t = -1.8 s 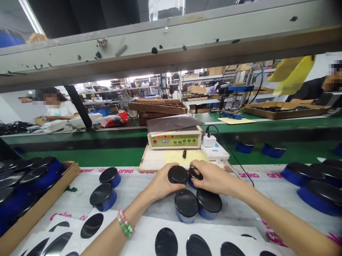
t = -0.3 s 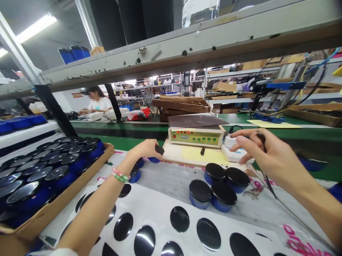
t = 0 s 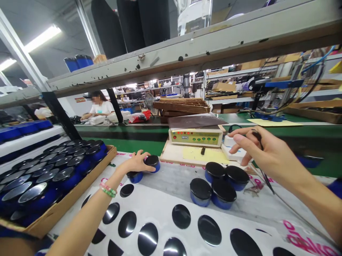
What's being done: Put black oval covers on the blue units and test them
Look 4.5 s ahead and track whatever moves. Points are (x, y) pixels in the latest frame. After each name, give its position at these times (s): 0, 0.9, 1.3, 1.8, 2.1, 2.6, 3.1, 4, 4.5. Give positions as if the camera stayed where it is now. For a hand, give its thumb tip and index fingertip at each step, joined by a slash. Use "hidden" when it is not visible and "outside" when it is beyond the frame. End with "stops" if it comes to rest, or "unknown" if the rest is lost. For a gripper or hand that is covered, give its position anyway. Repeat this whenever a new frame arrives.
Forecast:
blue oval unit with black top: (265, 147) (265, 147) (261, 145) (213, 164) (212, 164) (214, 165) (219, 164) (191, 143) (260, 202)
blue oval unit with black top: (309, 161) (309, 161) (309, 161) (309, 161) (309, 161) (309, 161) (309, 161) (309, 161) (268, 149)
black test cable with plug: (257, 137) (287, 131) (269, 146) (243, 155) (235, 163) (237, 168) (240, 174) (298, 140) (272, 148)
left hand: (152, 166)/(151, 157) (161, 169)/(159, 151) (218, 167)/(220, 159) (200, 147)/(230, 163) (201, 147)/(218, 154) (227, 168)/(216, 154) (214, 175)/(223, 171) (203, 155)/(199, 133) (266, 218)/(281, 187)
right hand: (233, 136)/(243, 143) (263, 132)/(273, 133) (257, 141)/(260, 140) (229, 164)/(224, 156) (234, 166)/(240, 179) (238, 172)/(245, 188) (228, 168)/(231, 175) (287, 141)/(278, 142) (266, 147)/(272, 146)

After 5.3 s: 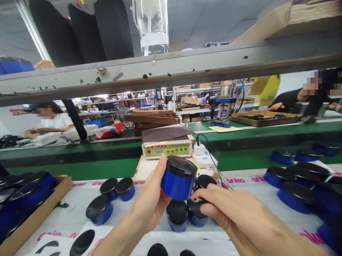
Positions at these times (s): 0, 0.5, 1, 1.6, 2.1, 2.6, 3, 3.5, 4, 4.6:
blue oval unit with black top: (177, 215) (177, 215) (177, 215) (177, 215) (177, 215) (179, 214) (180, 202) (188, 192) (166, 174) (120, 210)
blue oval unit with black top: (179, 178) (184, 184) (181, 174) (182, 173) (169, 188) stops
black test cable with plug: (197, 200) (204, 187) (203, 182) (200, 181) (214, 163) (203, 178) (194, 191) (205, 175) (202, 177) (200, 178)
left hand: (163, 154)/(180, 160) (169, 165)/(182, 159) (196, 200)/(184, 156) (182, 190)/(192, 188) (171, 193)/(170, 168) (181, 234)/(178, 206) (183, 223)/(191, 192) (191, 198)/(193, 163) (173, 178)/(167, 150) (133, 212)/(137, 185)
right hand: (211, 206)/(206, 216) (210, 189)/(228, 217) (202, 183)/(203, 193) (194, 186)/(196, 188) (209, 165)/(220, 172) unknown

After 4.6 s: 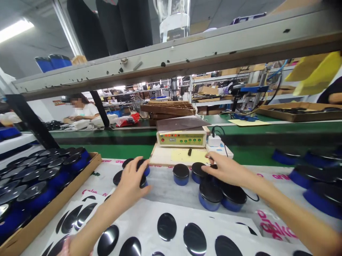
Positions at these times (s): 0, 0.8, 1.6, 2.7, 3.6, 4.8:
blue oval unit with black top: (200, 172) (199, 168) (198, 168) (198, 167) (195, 164) (190, 168)
blue oval unit with black top: (181, 174) (191, 190) stops
black test cable with plug: (213, 166) (203, 167) (202, 168) (202, 168) (215, 158) (208, 164)
left hand: (150, 185)/(153, 165) (192, 206)/(195, 181) (194, 207)/(195, 180) (193, 207)/(194, 181) (207, 184)/(203, 151) (196, 184)/(196, 152)
right hand: (204, 165)/(210, 164) (197, 173)/(203, 172) (196, 172)/(203, 174) (197, 170)/(204, 172) (201, 167)/(196, 156) (197, 168)/(194, 162)

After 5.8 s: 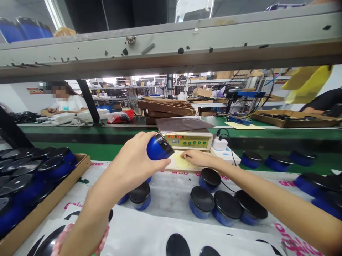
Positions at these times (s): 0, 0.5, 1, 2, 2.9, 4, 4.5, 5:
blue oval unit with black top: (159, 147) (158, 146) (160, 147) (161, 147) (199, 152) outside hidden hidden
black test cable with plug: (227, 186) (228, 187) (229, 188) (228, 187) (233, 149) hidden hidden (230, 191)
left hand: (168, 158)/(160, 138) (165, 155)/(157, 135) (166, 157)/(159, 140) (168, 157)/(162, 139) (186, 140)/(200, 146) outside unknown
right hand: (180, 159)/(179, 156) (180, 154)/(180, 153) (179, 154)/(180, 153) (179, 154)/(179, 153) (205, 146)/(210, 140) unknown

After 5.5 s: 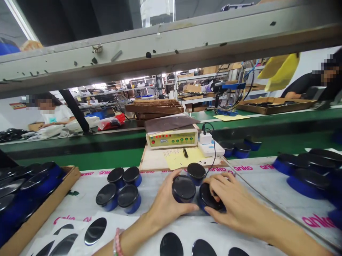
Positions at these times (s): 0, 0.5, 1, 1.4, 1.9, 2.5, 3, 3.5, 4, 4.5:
blue oval unit with black top: (211, 199) (212, 201) (212, 201) (212, 201) (212, 201) (212, 201) (212, 201) (212, 201) (215, 199) (228, 203)
blue oval unit with black top: (196, 174) (197, 174) (183, 175) (175, 181) stops
blue oval unit with black top: (230, 200) (230, 200) (230, 200) (230, 200) (237, 199) (235, 196) (221, 196) (223, 197) (238, 189) (243, 187)
blue oval unit with black top: (184, 190) (188, 199) stops
blue oval unit with black top: (242, 150) (242, 150) (242, 150) (242, 150) (242, 150) (242, 150) (251, 151) (321, 202) (291, 182) (291, 182)
black test cable with plug: (215, 193) (209, 172) (191, 166) (260, 141) (237, 200) (240, 199) (230, 198) (234, 199) (251, 187) (270, 184)
left hand: (198, 207)/(181, 171) (199, 215)/(190, 181) (191, 185)/(180, 161) (184, 183)/(176, 163) (218, 223)/(222, 198) (266, 156)/(258, 142) (254, 157)/(257, 147) (310, 200)/outside (224, 222)/(215, 186) (256, 227)/(230, 165)
right hand: (210, 204)/(215, 199) (201, 180)/(204, 176) (184, 179)/(184, 169) (253, 145)/(266, 148) (231, 202)/(234, 205) (234, 205)/(235, 202) (228, 208)/(227, 196) (232, 206)/(231, 198) (240, 191)/(239, 183) (249, 190)/(266, 193)

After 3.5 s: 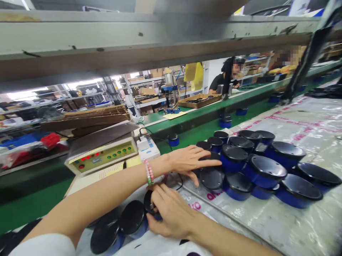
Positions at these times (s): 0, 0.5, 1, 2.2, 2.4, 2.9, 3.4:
blue oval unit with black top: (134, 218) (133, 219) (125, 229) (138, 203) (146, 201) (147, 201) (135, 210)
blue oval unit with black top: (97, 215) (97, 215) (97, 215) (98, 214) (105, 204) (134, 193) (134, 193)
blue oval unit with black top: (153, 204) (162, 192) (152, 195) (40, 240) stops
blue oval unit with black top: (106, 238) (106, 238) (106, 238) (106, 238) (106, 238) (107, 230) (113, 232)
blue oval unit with black top: (212, 178) (197, 166) stops
black test cable with plug: (154, 207) (164, 189) (160, 189) (141, 201) (148, 197) (148, 200) (136, 219)
left hand: (204, 180)/(220, 163) (136, 245)/(136, 201) (147, 245)/(131, 180) (75, 247)/(96, 203) (96, 223)/(112, 190) (111, 241)/(115, 202) (117, 250)/(113, 214)
right hand: (151, 217)/(151, 207) (156, 197)/(156, 188) (146, 202)/(158, 199) (139, 208)/(140, 204) (148, 202)/(147, 198) (150, 203)/(147, 201) (119, 241)/(123, 217)

